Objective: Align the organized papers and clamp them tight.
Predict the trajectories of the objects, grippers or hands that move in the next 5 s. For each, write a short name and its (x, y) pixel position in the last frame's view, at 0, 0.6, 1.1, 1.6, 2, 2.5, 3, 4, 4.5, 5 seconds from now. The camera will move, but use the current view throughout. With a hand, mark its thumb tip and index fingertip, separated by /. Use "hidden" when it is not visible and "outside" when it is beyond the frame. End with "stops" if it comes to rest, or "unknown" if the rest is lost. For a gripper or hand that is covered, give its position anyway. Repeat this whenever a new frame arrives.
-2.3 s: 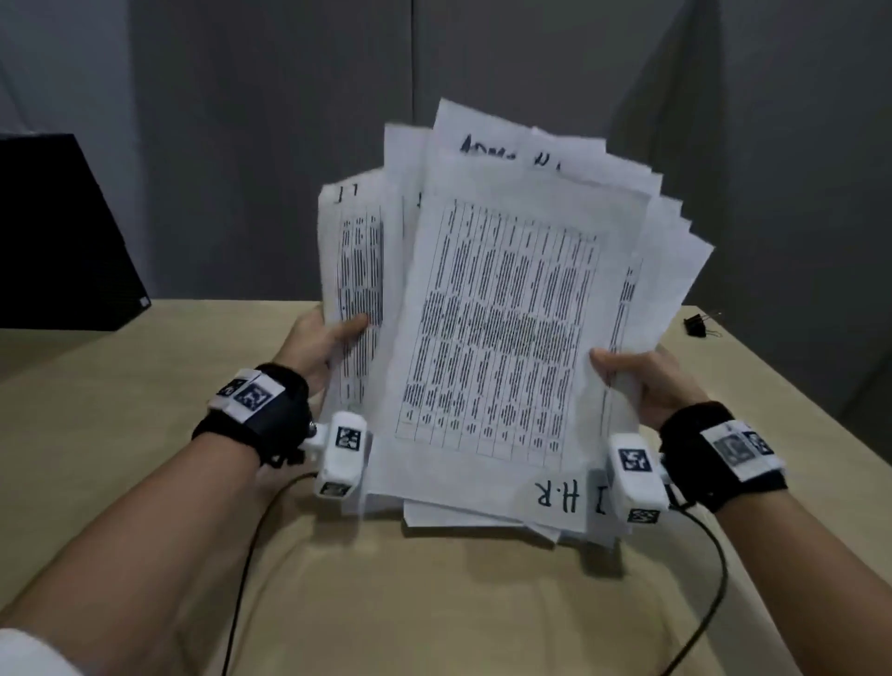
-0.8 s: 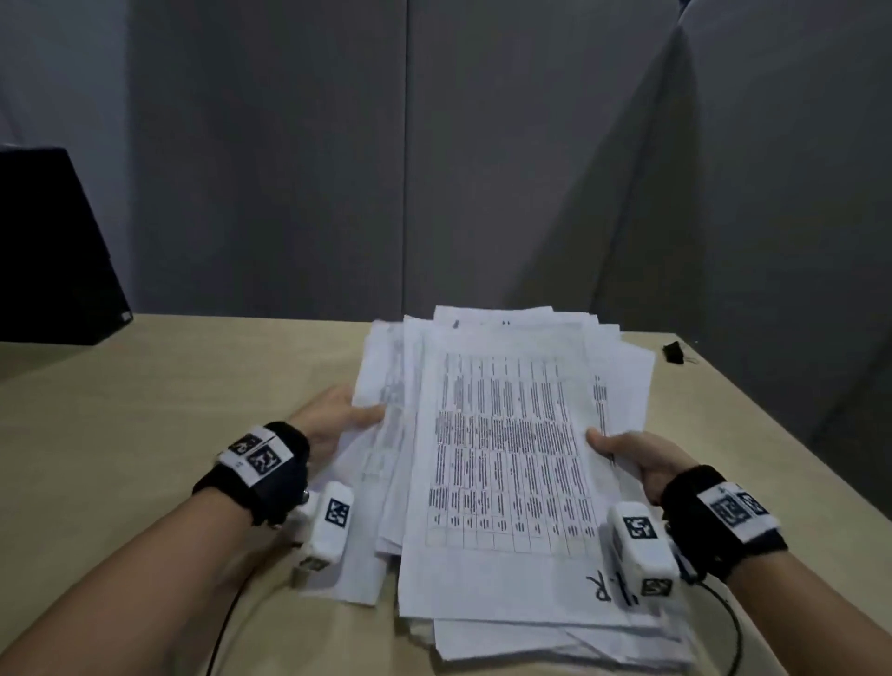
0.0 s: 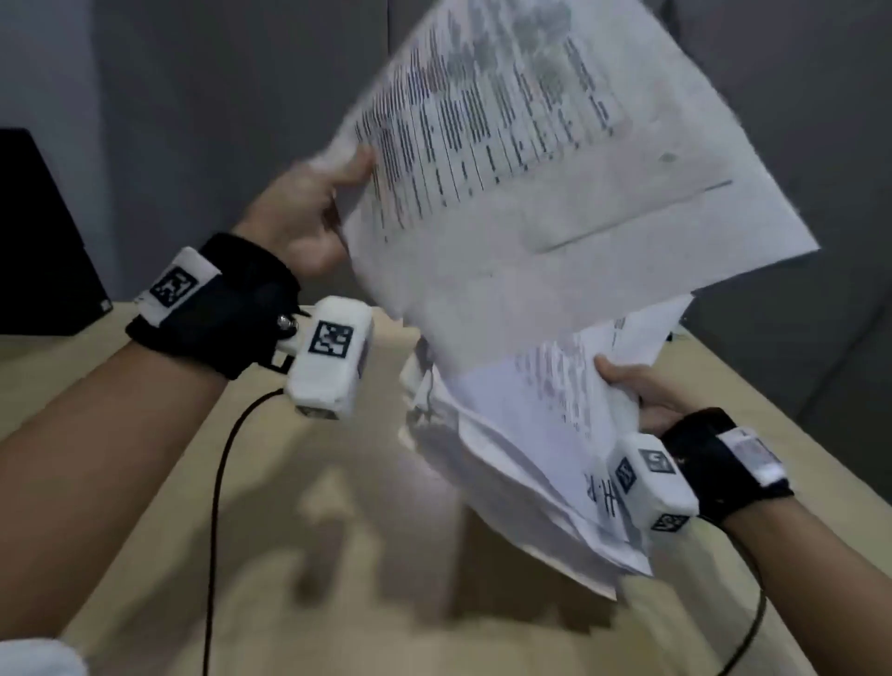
stack of printed papers: (537, 411) (492, 473) (501, 360) (499, 284) (508, 302) (503, 310) (511, 312) (494, 309) stops
left hand: (379, 160)/(409, 150) (426, 434)/(424, 430) (434, 345)/(379, 313) (432, 251)/(415, 205) (463, 214)/(423, 162) (399, 118)/(405, 123) (398, 137)/(361, 109) (409, 123)/(406, 131) (381, 120)/(369, 129) (432, 330)/(435, 287)
right hand: (581, 376)/(558, 374) (536, 461)/(554, 464) (576, 375)/(578, 348) (600, 266)/(607, 239) (569, 265)/(591, 224) (574, 262)/(588, 240) (577, 272)/(584, 252) (599, 144)/(606, 132) (635, 155)/(654, 159) (575, 235)/(614, 176)

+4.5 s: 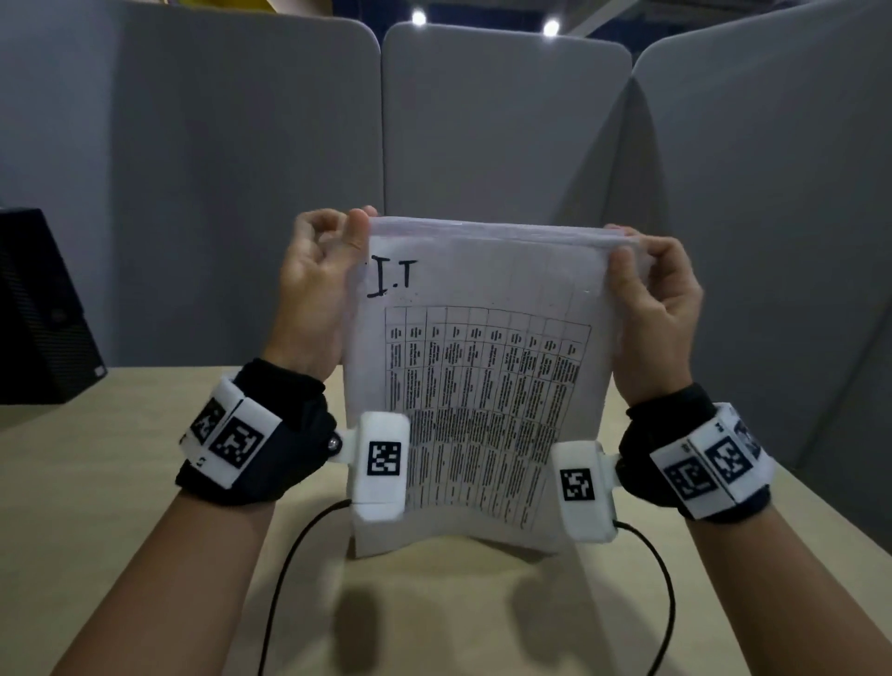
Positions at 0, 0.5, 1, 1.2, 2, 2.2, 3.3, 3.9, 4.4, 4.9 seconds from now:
stack of printed papers: (479, 385) (483, 382) (519, 363) (514, 384) (461, 433) (458, 423) (431, 444) (438, 444) (430, 457) (452, 436)
left hand: (370, 212)/(359, 219) (423, 398)/(425, 356) (421, 397)/(402, 372) (362, 367)/(348, 346) (351, 400)/(329, 365) (339, 367)/(306, 318) (343, 420)/(295, 392) (326, 459)/(326, 420) (313, 459)/(300, 426) (325, 361)/(316, 345)
right hand: (604, 238)/(622, 240) (556, 306)/(588, 252) (602, 302)/(610, 293) (634, 351)/(634, 348) (569, 398)/(572, 385) (583, 393)/(576, 379) (548, 398)/(550, 376) (556, 399)/(551, 380) (558, 385)/(547, 391) (590, 379)/(578, 384)

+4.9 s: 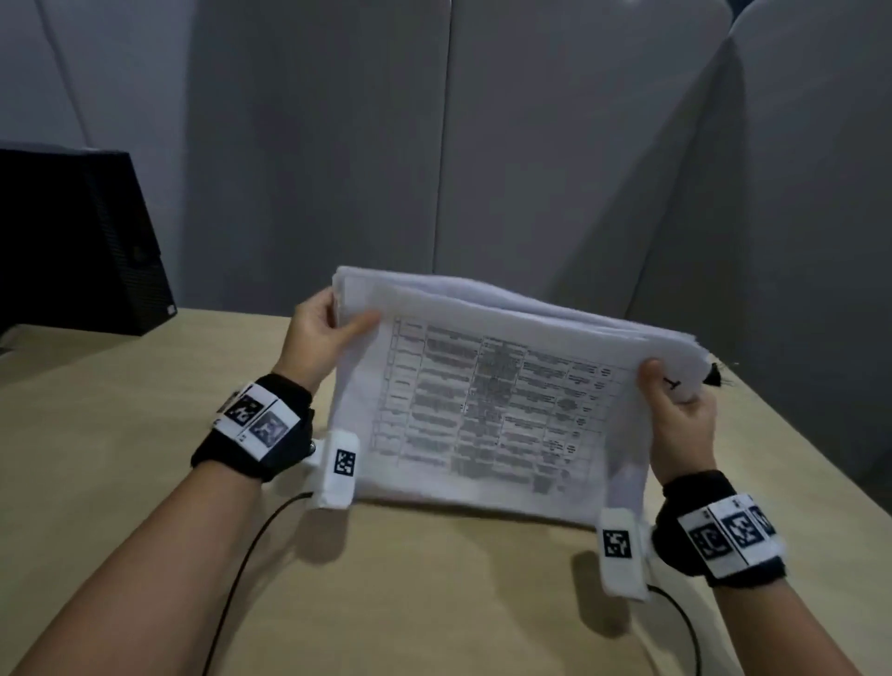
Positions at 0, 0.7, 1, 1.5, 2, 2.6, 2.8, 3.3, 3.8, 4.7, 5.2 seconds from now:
stack of printed papers: (499, 401) (496, 398) (503, 398) (501, 418) (528, 326) (520, 360) (524, 352) (520, 349) (510, 341) (521, 350) (532, 337)
left hand: (381, 315)/(374, 299) (395, 367)/(374, 297) (406, 352)/(388, 318) (426, 388)/(419, 349) (452, 270)/(425, 245) (488, 253)/(466, 199) (476, 214)/(480, 195) (491, 238)/(433, 201) (432, 235)/(398, 220) (445, 257)/(425, 225) (484, 220)/(432, 158)
right hand: (651, 359)/(636, 364) (630, 378)/(623, 357) (639, 370)/(640, 345) (514, 383)/(518, 349) (602, 302)/(608, 314) (614, 272)/(606, 254) (616, 235)/(611, 249) (624, 236)/(603, 232) (611, 259)/(591, 253) (621, 288)/(596, 266) (611, 261)/(622, 248)

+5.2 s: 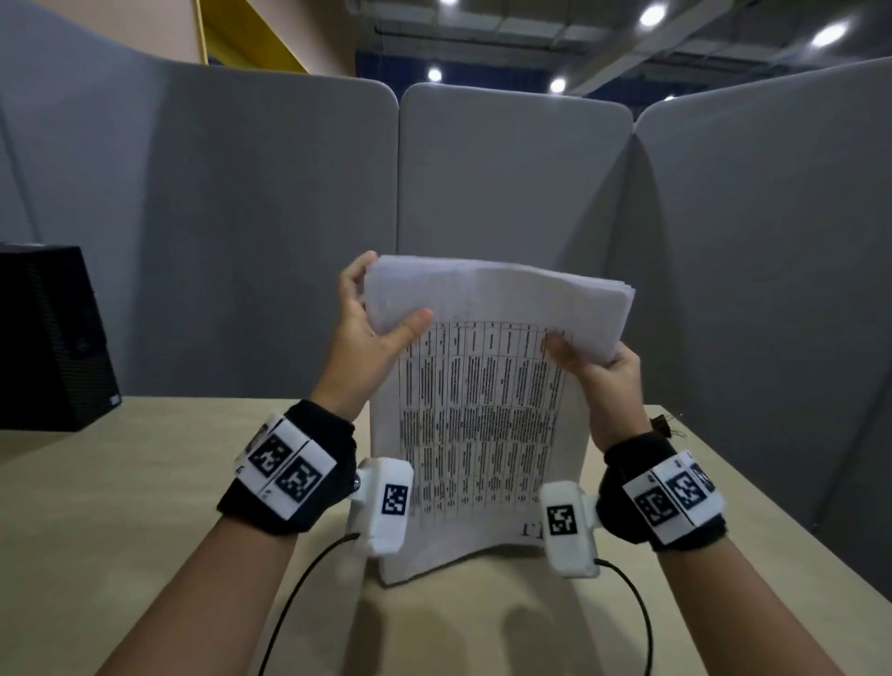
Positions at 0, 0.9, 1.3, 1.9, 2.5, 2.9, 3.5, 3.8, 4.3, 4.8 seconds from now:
stack of printed papers: (482, 415) (470, 427) (490, 430) (489, 408) (475, 451) (472, 456) (470, 482) (476, 485) (490, 373) (479, 420)
left hand: (429, 312)/(380, 258) (427, 376)/(420, 343) (452, 372)/(454, 351) (370, 343)/(356, 328) (380, 420)/(373, 391) (382, 406)/(370, 392) (365, 461)/(371, 406) (385, 454)/(378, 425) (420, 270)/(407, 264) (435, 318)/(421, 304)
right hand: (546, 342)/(556, 328) (548, 345)/(571, 295) (478, 346)/(488, 313) (599, 399)/(601, 395) (590, 415)/(582, 400) (588, 411)/(578, 401) (512, 455)/(527, 419) (453, 437)/(472, 405) (533, 365)/(541, 361) (540, 316)/(534, 317)

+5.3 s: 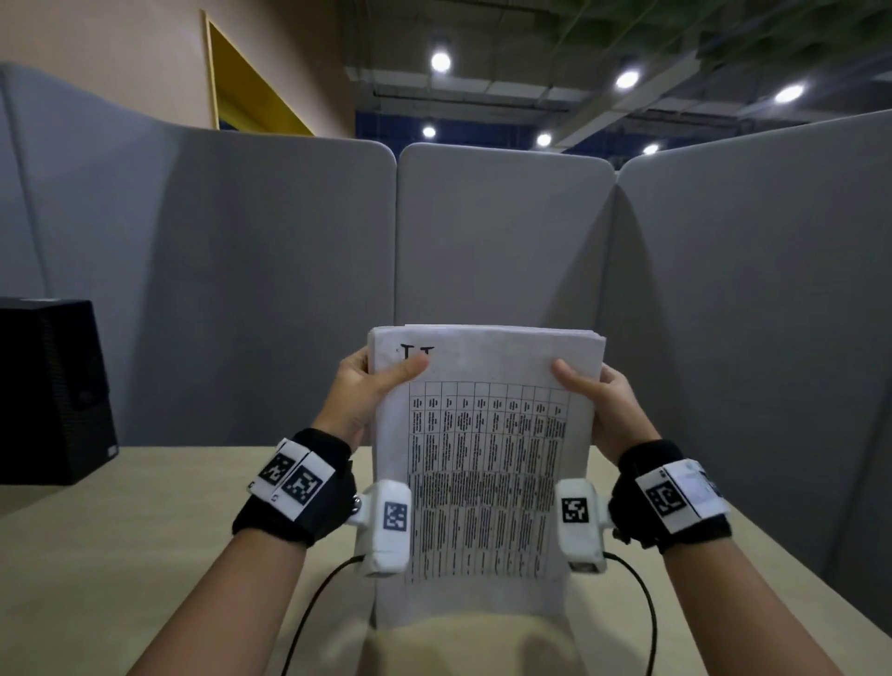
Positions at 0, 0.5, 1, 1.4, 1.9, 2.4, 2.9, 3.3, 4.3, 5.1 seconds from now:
stack of printed papers: (484, 471) (485, 469) (476, 468) (468, 472) (468, 466) (471, 466) (479, 476) (484, 479) (484, 464) (480, 452)
left hand: (435, 363)/(421, 355) (444, 370)/(427, 348) (434, 355)/(427, 360) (390, 339)/(405, 346) (403, 335)/(314, 300) (388, 378)/(359, 338) (397, 384)/(411, 369) (428, 382)/(378, 334) (437, 347)/(440, 350) (433, 355)/(423, 350)
right hand: (561, 377)/(543, 361) (546, 396)/(532, 373) (538, 381)/(533, 366) (553, 359)/(546, 354) (522, 381)/(518, 362) (532, 381)/(523, 368) (537, 384)/(532, 366) (543, 395)/(535, 369) (562, 346)/(565, 328) (561, 368)/(543, 360)

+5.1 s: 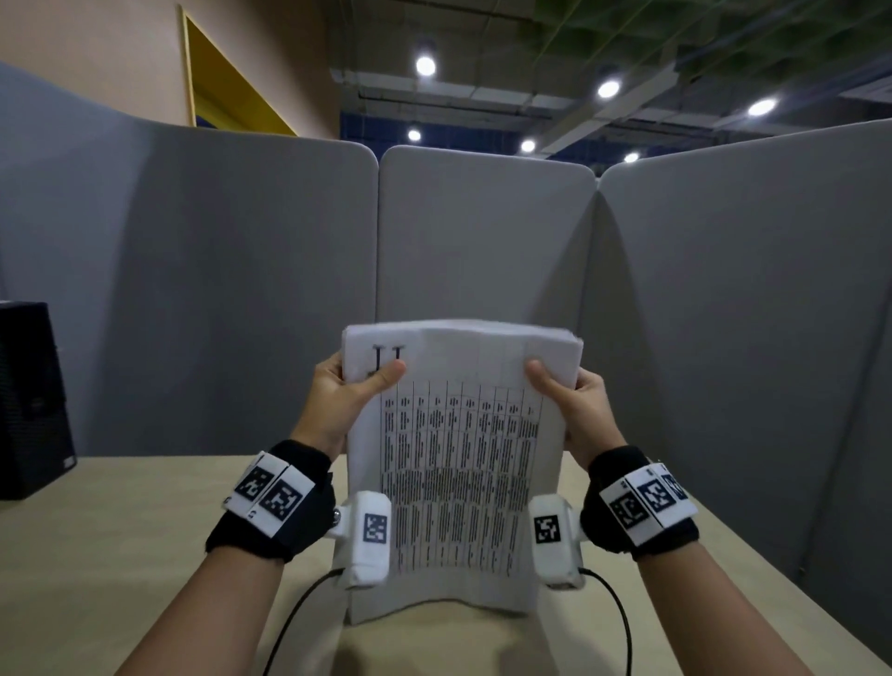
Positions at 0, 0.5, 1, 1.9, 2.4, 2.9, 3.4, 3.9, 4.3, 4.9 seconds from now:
stack of printed papers: (453, 466) (449, 475) (450, 472) (460, 476) (445, 451) (437, 518) (435, 526) (432, 501) (450, 436) (444, 481)
left hand: (405, 364)/(395, 358) (401, 378)/(397, 363) (411, 392)/(399, 385) (443, 425)/(430, 418) (338, 406)/(328, 388) (347, 452)/(326, 454) (381, 443)/(338, 355) (485, 438)/(473, 428) (392, 356)/(383, 345) (383, 350)/(369, 327)
right hand: (536, 379)/(519, 369) (533, 383)/(510, 374) (511, 430)/(505, 408) (500, 381)/(492, 368) (552, 432)/(557, 432) (542, 482)/(534, 464) (535, 504)/(530, 468) (539, 513)/(548, 502) (521, 371)/(525, 358) (517, 381)/(508, 366)

